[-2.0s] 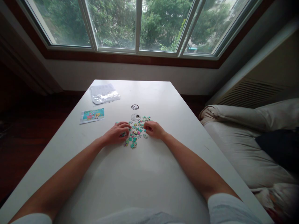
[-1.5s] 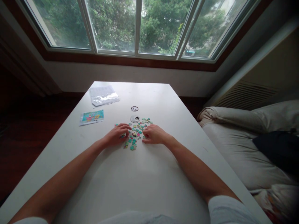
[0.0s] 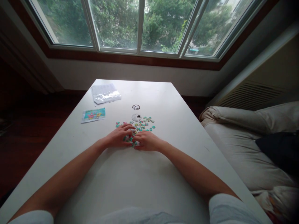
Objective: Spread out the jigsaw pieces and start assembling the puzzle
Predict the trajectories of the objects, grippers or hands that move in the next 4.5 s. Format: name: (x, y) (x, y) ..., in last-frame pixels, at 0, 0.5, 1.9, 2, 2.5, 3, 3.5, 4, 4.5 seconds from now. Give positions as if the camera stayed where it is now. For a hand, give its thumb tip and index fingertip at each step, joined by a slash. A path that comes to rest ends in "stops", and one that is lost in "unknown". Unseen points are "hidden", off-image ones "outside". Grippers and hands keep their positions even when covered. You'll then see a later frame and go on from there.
left hand: (131, 144)/(132, 138) (130, 144)/(131, 138) (128, 137)/(130, 135) (129, 137)/(131, 134) (130, 137)/(132, 134) (130, 137)/(132, 134) (130, 137)/(131, 135) (129, 144)/(127, 140) (129, 143)/(127, 139)
right hand: (136, 147)/(135, 143) (139, 145)/(138, 142) (137, 135)/(136, 131) (135, 135)/(136, 131) (136, 136)/(138, 134) (136, 131)/(136, 127) (136, 133)/(136, 131) stops

